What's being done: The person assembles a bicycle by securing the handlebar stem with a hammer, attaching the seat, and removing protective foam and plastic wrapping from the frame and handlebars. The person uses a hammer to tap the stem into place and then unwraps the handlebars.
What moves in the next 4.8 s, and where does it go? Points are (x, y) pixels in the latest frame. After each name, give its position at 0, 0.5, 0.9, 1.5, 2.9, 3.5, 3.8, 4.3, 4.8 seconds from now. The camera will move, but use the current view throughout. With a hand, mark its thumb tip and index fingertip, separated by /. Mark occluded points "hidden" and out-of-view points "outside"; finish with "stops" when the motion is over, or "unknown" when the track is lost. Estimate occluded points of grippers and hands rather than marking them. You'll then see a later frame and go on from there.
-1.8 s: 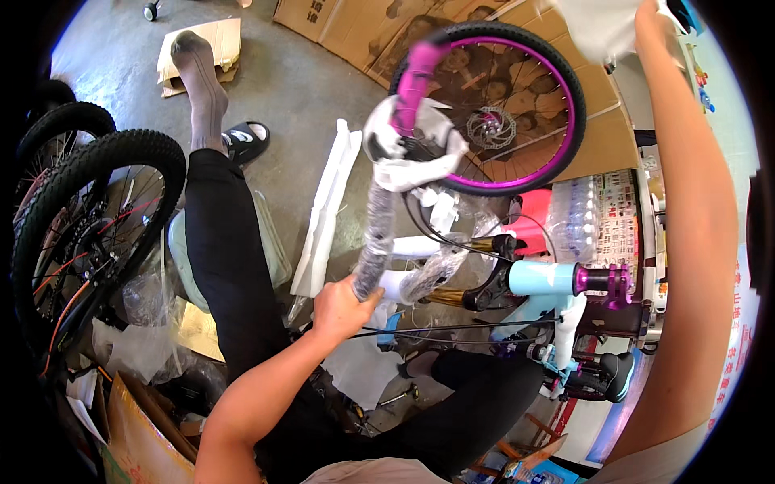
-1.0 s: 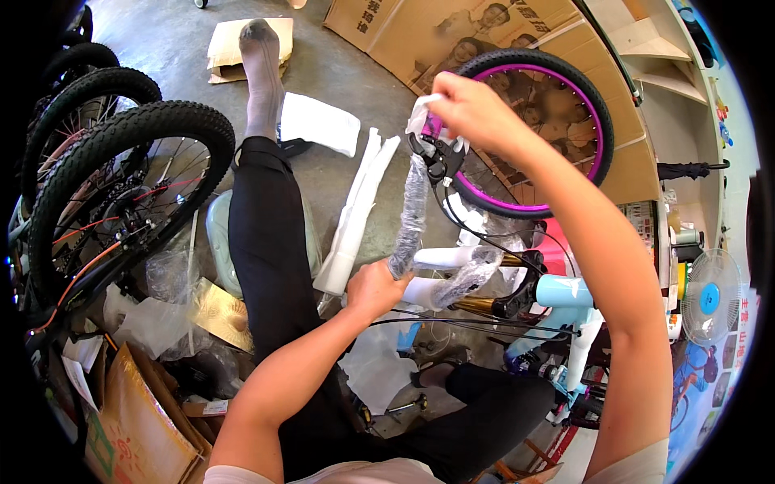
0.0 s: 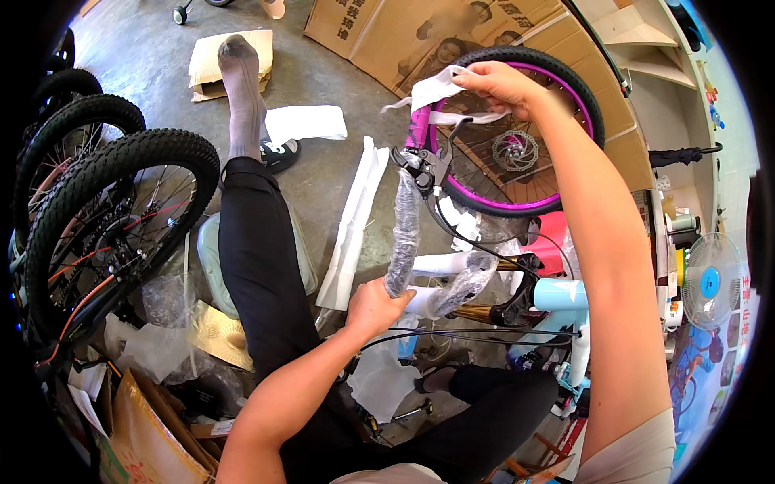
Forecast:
black handlebar with purple grips: (396, 278) (401, 287) (405, 290) (411, 285) (379, 231) (382, 277) stops
torn white foam strip: (438, 90) (443, 60) (453, 53) (499, 58) hidden hidden hidden hidden (389, 191)
clear plastic wrap: (404, 230) (412, 239) (420, 242) (426, 242) (383, 189) (387, 239) (388, 245) (384, 320) (381, 353)
left hand: (413, 296)/(399, 291) (417, 304)/(401, 297) (419, 305)/(403, 299) (419, 307)/(401, 300) (408, 256)/(398, 274) (402, 254)/(398, 278) (398, 249)/(405, 275) (395, 257)/(406, 269) (392, 260)/(402, 271)
right hand: (456, 80)/(465, 87) (469, 12)/(464, 4) (481, 42)/(479, 37) (543, 44)/(543, 36) (363, 284)/(374, 282) (372, 327)/(372, 325) (373, 320)/(372, 321) (397, 353)/(394, 362) (407, 400)/(407, 392)

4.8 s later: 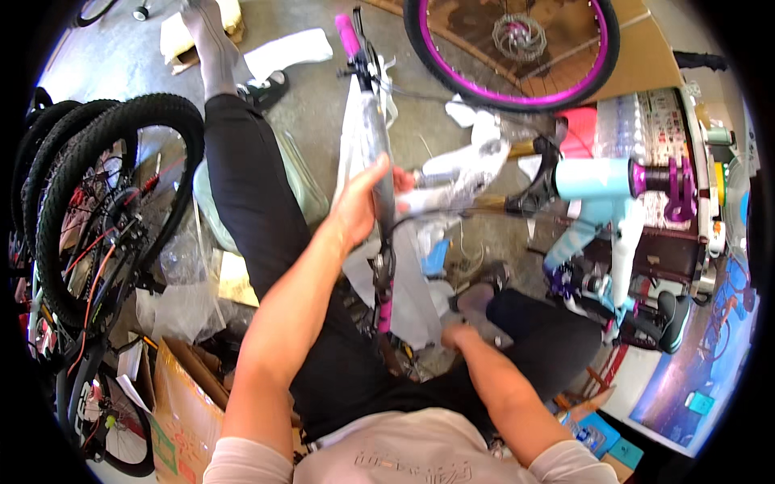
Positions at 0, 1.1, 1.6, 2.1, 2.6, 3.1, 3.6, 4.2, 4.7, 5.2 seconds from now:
black handlebar with purple grips: (381, 179) (384, 171) (367, 164) (364, 171) (462, 145) (598, 229) (487, 326) (460, 310) (491, 251) (515, 211)
clear plastic wrap: (409, 272) (408, 256) (410, 301) stops
left hand: (384, 157)/(402, 171) (379, 146)/(404, 165) (358, 133)/(387, 142) (365, 150)/(381, 129) (511, 181)/(447, 89) (486, 270)/(616, 217) (240, 440)/(205, 427) (280, 377)/(256, 362) (288, 380)/(269, 379) outside
right hand: (441, 322)/(440, 313) (406, 279)/(406, 253) (430, 330)/(431, 323) (394, 290)/(403, 260) (384, 344)/(330, 329) (592, 306)/(625, 243) (675, 247)/(638, 273) (687, 249)/(648, 270) (617, 228)/(608, 186) (475, 240)/(508, 209)

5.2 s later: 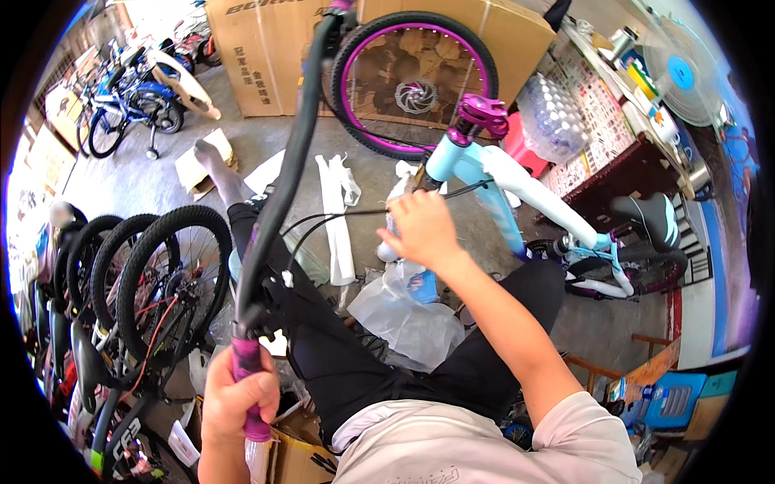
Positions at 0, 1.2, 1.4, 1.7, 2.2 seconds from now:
black handlebar with purple grips: (291, 175) (385, 113) (384, 130) (428, 138) (388, 139)
left hand: (272, 377)/(266, 367) (437, 302)/(411, 292) (403, 337)/(382, 322) (372, 363)/(353, 348) (316, 327)/(299, 324)
right hand: (385, 231)/(395, 204) (425, 143)/(413, 151) (494, 68)/(491, 50) (540, 38)/(494, 4) (536, 49)/(521, 29)

